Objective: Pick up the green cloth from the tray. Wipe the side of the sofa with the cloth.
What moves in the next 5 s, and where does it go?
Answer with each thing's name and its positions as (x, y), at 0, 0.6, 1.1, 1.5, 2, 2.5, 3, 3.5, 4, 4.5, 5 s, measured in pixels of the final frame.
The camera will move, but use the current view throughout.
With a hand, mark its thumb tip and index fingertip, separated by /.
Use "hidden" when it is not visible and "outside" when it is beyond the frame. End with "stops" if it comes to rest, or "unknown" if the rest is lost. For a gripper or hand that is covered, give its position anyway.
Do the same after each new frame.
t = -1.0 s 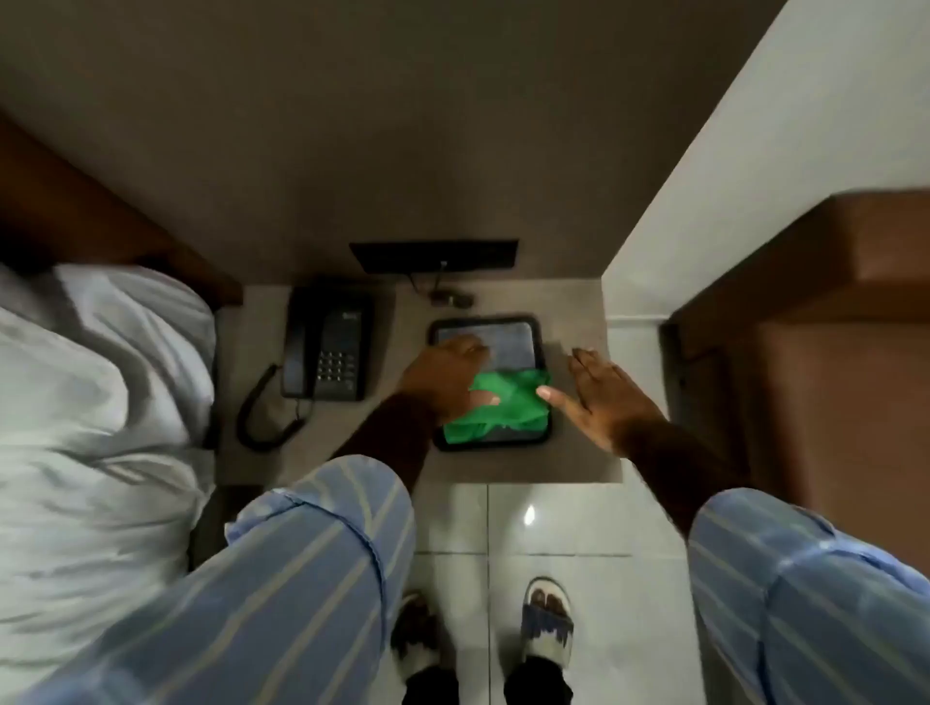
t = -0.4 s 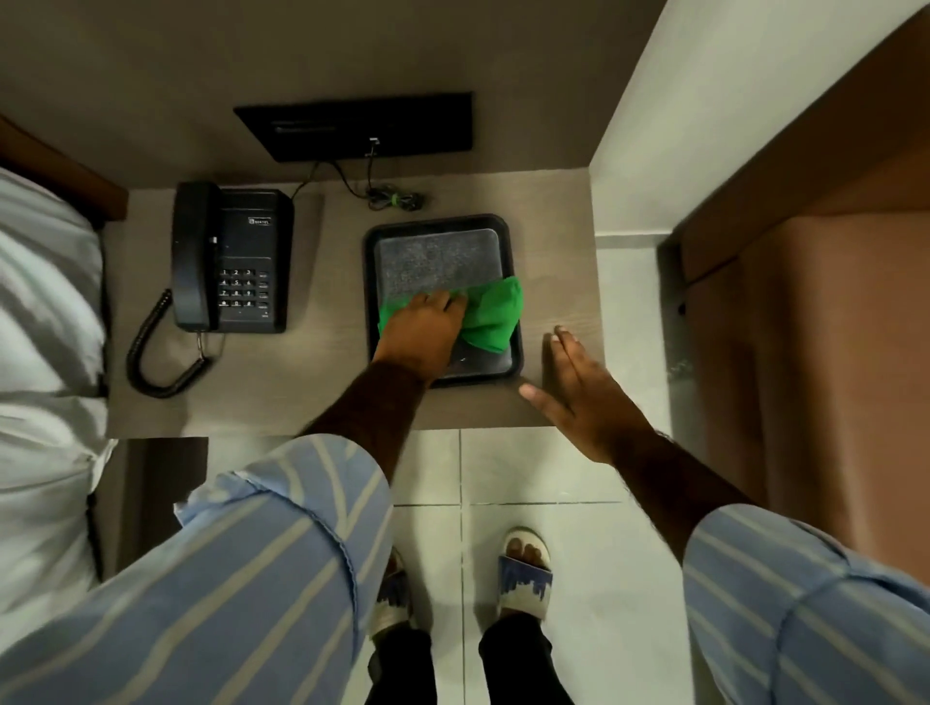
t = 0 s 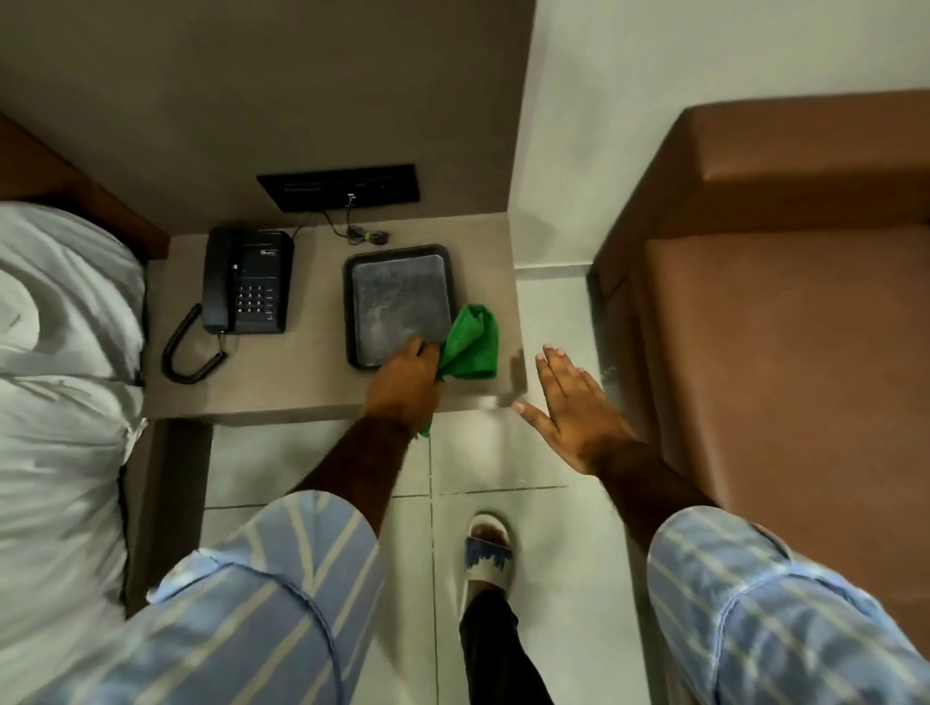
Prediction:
green cloth: (458, 353) (584, 620) (649, 569) (659, 638) (663, 686) outside outside outside (661, 687) (652, 620) (670, 678)
left hand: (442, 378)/(437, 347) (587, 642)/(579, 633) (659, 581)/(653, 581) (673, 659)/(669, 653) outside/(674, 703) outside outside outside (677, 700)/outside (666, 634)/(661, 635) (675, 704)/(671, 695)
right hand: (519, 400)/(542, 353) (745, 656)/(784, 608) (741, 645)/(785, 605) (738, 644)/(784, 606) (739, 644)/(786, 608) stops

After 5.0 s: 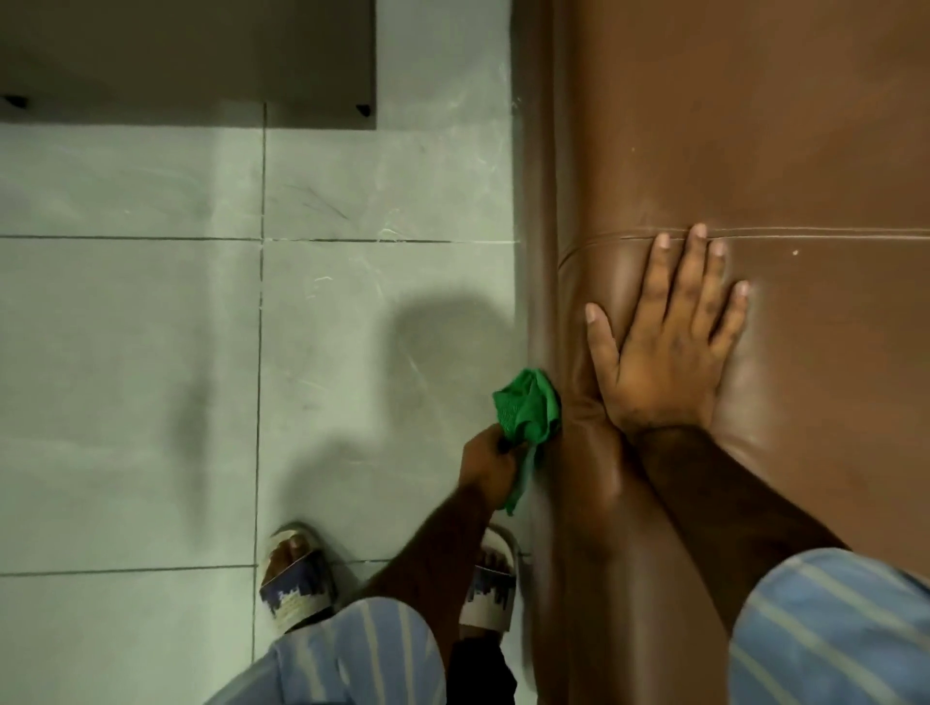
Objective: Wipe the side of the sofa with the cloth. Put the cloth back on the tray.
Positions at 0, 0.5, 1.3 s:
green cloth: (526, 422) (256, 237) outside
left hand: (523, 443)/(523, 438) (228, 276)/(224, 288) outside
right hand: (600, 303)/(680, 240) (380, 231)/(492, 167) outside

